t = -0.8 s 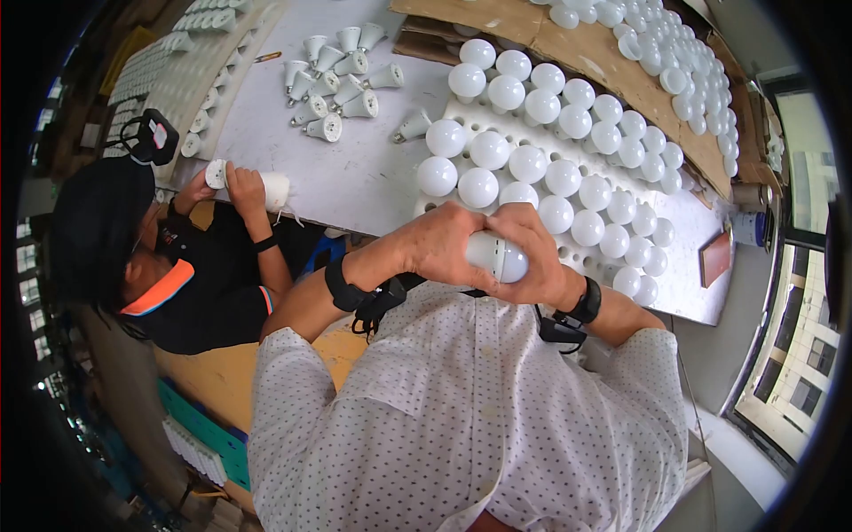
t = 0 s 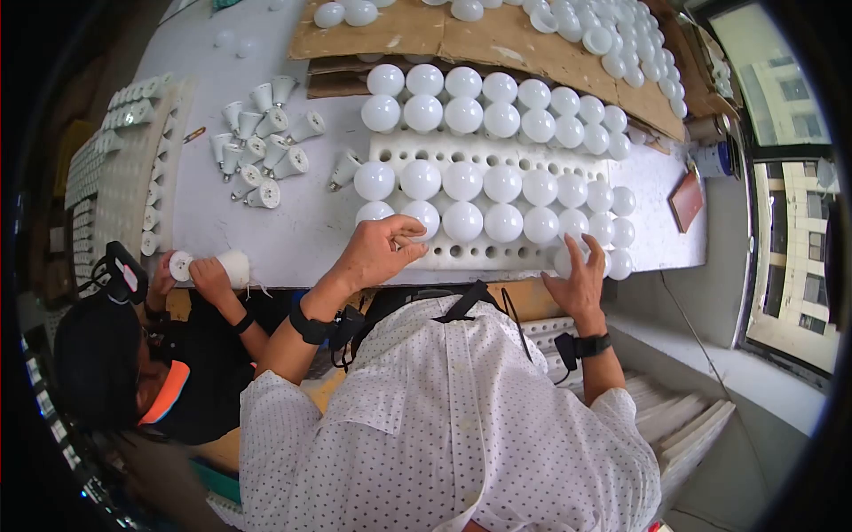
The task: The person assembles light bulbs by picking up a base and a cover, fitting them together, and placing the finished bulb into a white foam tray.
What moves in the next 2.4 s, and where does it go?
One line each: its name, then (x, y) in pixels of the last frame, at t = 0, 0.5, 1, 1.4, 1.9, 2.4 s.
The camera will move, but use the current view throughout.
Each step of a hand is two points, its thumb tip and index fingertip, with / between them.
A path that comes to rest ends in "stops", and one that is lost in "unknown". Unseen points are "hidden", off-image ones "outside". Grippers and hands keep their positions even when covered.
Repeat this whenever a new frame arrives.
white bulb base: (181, 266) (181, 266) (181, 266) (181, 266) (285, 226) (325, 252)
translucent dome bulb cover: hidden hidden outside (524, 32) (574, 39) (492, 199)
left hand: (421, 246)/(420, 230) (354, 246)/(348, 235) (306, 254)/(295, 247) (251, 230)/(247, 215) (284, 234)/(276, 216) (356, 271)/(365, 232)
right hand: (553, 273)/(569, 235) (476, 14)/outside (474, 8)/outside (514, 43)/(526, 15) (559, 41)/(582, 19) (496, 228)/(494, 153)

